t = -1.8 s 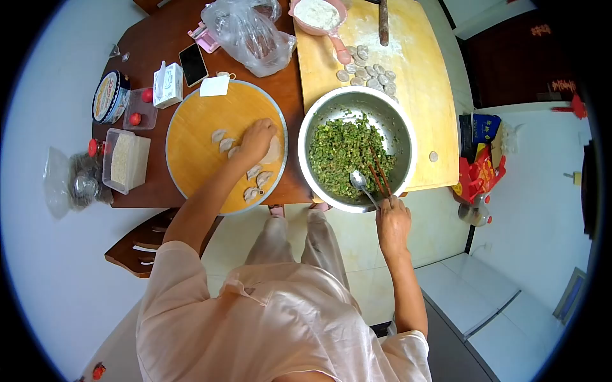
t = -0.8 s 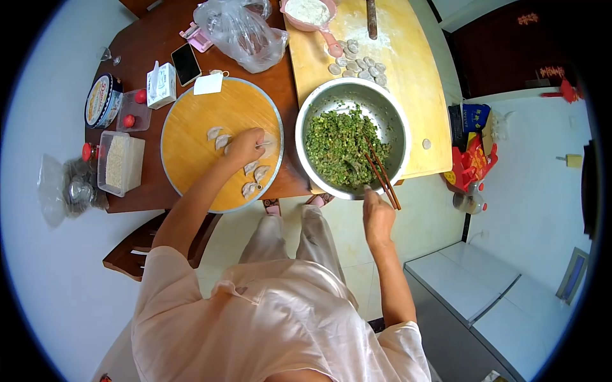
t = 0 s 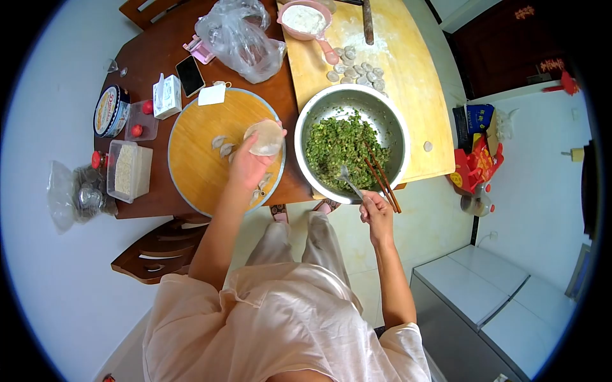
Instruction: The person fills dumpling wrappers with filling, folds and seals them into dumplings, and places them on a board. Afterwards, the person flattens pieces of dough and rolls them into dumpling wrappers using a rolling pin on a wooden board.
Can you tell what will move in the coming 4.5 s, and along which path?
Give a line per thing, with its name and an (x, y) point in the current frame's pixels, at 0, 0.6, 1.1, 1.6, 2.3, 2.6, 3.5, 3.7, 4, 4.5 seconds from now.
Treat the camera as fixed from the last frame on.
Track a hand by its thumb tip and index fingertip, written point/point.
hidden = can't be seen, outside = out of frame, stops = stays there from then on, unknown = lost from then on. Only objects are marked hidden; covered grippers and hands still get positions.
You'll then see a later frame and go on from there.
metal spoon: (352, 184) (372, 178) (364, 185) (360, 196) (367, 178) (371, 171) (362, 177) stops
dumpling wrapper: (264, 138) (358, 165) (334, 163) (299, 168) (331, 166) (355, 163) (330, 159) (340, 178) (333, 194) (320, 209)
left hand: (256, 134)/(268, 123) (344, 150)/(356, 149) (320, 148)/(333, 148) (283, 158)/(296, 154) (314, 148)/(332, 149) (338, 140)/(356, 145) (314, 145)/(326, 142) (323, 162)/(336, 160) (327, 184)/(341, 178) (326, 222)/(332, 193)
right hand: (365, 197)/(357, 194) (382, 209)/(385, 194) (381, 216)/(380, 203) (376, 211)/(373, 209) (388, 197)/(379, 190) (390, 199)/(388, 186) (373, 199)/(374, 185) (357, 204)/(363, 195) (340, 212)/(347, 209) (330, 212)/(342, 205)

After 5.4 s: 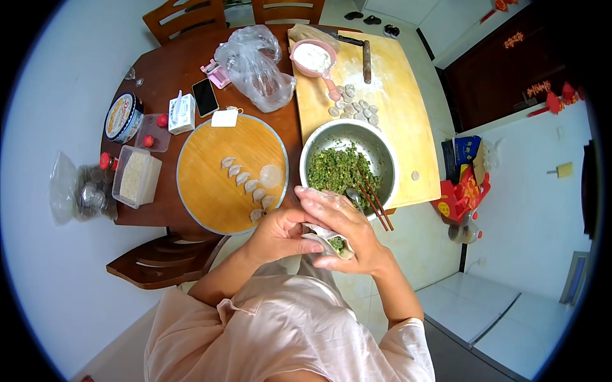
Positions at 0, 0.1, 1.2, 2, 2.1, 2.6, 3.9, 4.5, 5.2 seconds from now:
dumpling wrapper: (330, 242) (329, 240) (313, 271) (235, 255) (229, 258) hidden (296, 221) (322, 212) (293, 219)
left hand: (315, 249)/(327, 221) (315, 251)/(326, 221) (334, 279)/(339, 250) (252, 235)/(273, 234) (249, 240)/(270, 241) (277, 262)/(277, 258) (319, 229)/(323, 181) (322, 224)/(331, 188) (289, 213)/(296, 207)
right hand: (311, 262)/(305, 202) (315, 254)/(303, 208) (333, 257)/(316, 214) (256, 251)/(248, 205) (253, 245)/(242, 207) (265, 256)/(255, 237) (319, 222)/(307, 198) (339, 215)/(322, 196) (322, 224)/(314, 214)

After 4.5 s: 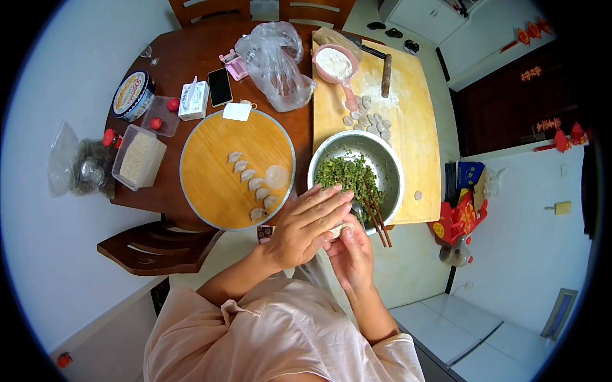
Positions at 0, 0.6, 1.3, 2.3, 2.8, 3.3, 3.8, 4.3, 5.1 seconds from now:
metal spoon: (359, 213) (359, 213) (359, 213) (361, 217) (366, 210) (348, 227) (364, 212) (380, 204) (367, 199)
dumpling wrapper: (338, 229) (301, 228) (244, 206) (248, 206) stops
dumpling wrapper: (276, 177) (276, 177) (276, 177) (282, 176) (277, 173) (283, 186) (315, 185) (369, 190) (348, 180)
left hand: (334, 239)/(346, 204) (295, 219)/(302, 214) (247, 205)/(248, 198) (276, 172)/(279, 163) (274, 173)/(273, 170) (287, 188)/(292, 181) (308, 175)/(313, 173) (359, 176)/(369, 178) (335, 161)/(350, 164)
right hand: (349, 231)/(334, 209) (327, 235)/(320, 223) (334, 235)/(327, 226) (366, 249)/(371, 231) (373, 233)/(372, 223) (360, 240)/(359, 235) (377, 226)/(370, 222) (387, 232)/(389, 219) (382, 229)/(383, 217)

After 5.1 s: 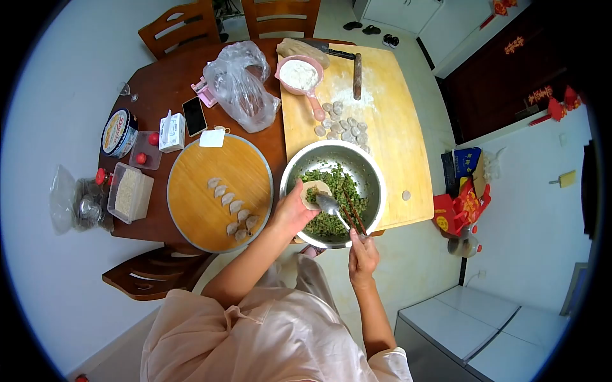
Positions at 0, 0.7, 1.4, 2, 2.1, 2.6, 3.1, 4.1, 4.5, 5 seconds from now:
metal spoon: (336, 212) (330, 211) (325, 229) (334, 215) (333, 218) (341, 226) (332, 228) stops
dumpling wrapper: (315, 195) (311, 197) (305, 209) (308, 211) (310, 210) (291, 199) (301, 228) (298, 252) (293, 254) (294, 257)
left hand: (298, 177)/(316, 178) (291, 182)/(311, 181) (288, 184)/(312, 193) (291, 188)/(314, 195) (291, 186)/(315, 193) (277, 190)/(291, 188) (285, 217)/(300, 215) (291, 251)/(304, 235) (297, 261)/(301, 236) (296, 270)/(303, 247)
right hand: (356, 241)/(353, 230) (344, 243)/(343, 230) (358, 248)/(351, 238) (360, 242)/(355, 232) (357, 244)/(352, 233) (354, 245)/(350, 234) (318, 254)/(313, 243) (298, 252)/(304, 248) (300, 254)/(308, 245) (302, 261)/(310, 256)

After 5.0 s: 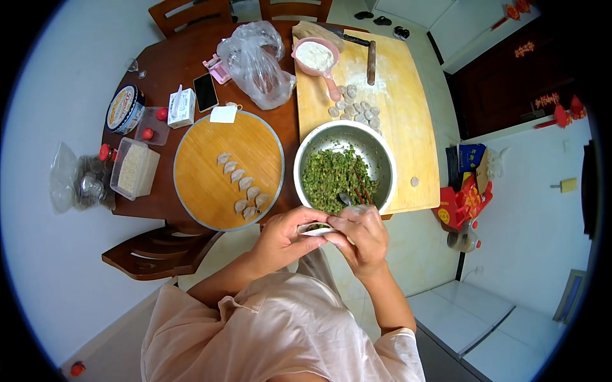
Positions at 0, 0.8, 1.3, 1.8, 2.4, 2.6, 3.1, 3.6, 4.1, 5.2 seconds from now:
dumpling wrapper: (317, 229) (264, 254) (213, 267) (194, 293) (230, 287) (223, 280) (210, 265) (200, 254) (215, 255) (221, 198)
left hand: (318, 243)/(326, 219) (277, 262)/(287, 232) (249, 277)/(262, 237) (258, 297)/(270, 263) (272, 269)/(288, 254) (275, 266)/(285, 258) (267, 283)/(267, 275) (217, 245)/(233, 220) (236, 251)/(237, 215) (223, 197)/(222, 196)
right hand: (326, 232)/(336, 226) (276, 263)/(259, 222) (246, 265)/(227, 229) (256, 275)/(233, 234) (281, 259)/(262, 225) (274, 263)/(262, 229) (263, 285)/(257, 256) (237, 247)/(242, 216) (248, 245)/(243, 221) (274, 237)/(273, 225)

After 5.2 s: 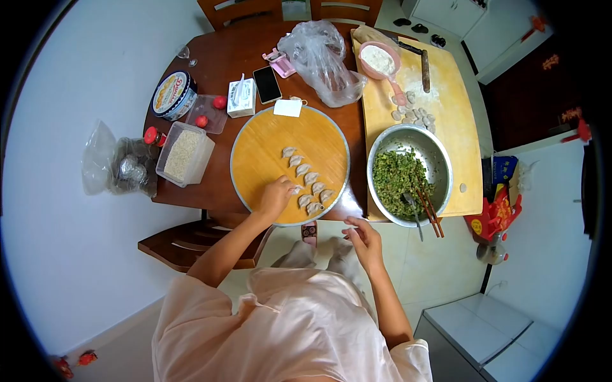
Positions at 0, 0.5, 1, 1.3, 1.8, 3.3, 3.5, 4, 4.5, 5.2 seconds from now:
dumpling wrapper: (295, 189) (298, 190) (350, 188) (405, 186) hidden hidden hidden hidden hidden hidden
small dough piece: (463, 188) (463, 188) (463, 188) (463, 188) hidden (457, 137) (444, 100) (436, 88) (434, 92) (437, 94)
wooden rolling pin: (426, 72) (426, 72) (426, 72) (426, 72) (426, 72) (435, 75) (446, 85) (440, 85) (438, 86) (445, 88)
left hand: (293, 190)/(293, 188) (296, 194)/(292, 191) (321, 180)/(320, 166) (458, 218)/(464, 203) (473, 204)/(472, 185) (460, 134)/(457, 133) (446, 98)/(444, 96) (439, 91)/(437, 90) (437, 95)/(436, 95) (439, 97)/(436, 96)
right hand: (350, 231)/(348, 219) (361, 239)/(359, 228) (412, 200)/(417, 203) (465, 226)/(469, 216) (515, 232)/(513, 230) (440, 75)/(436, 75) (452, 86)/(448, 87) (436, 83)/(427, 77) (431, 84)/(421, 78) (442, 87)/(433, 81)

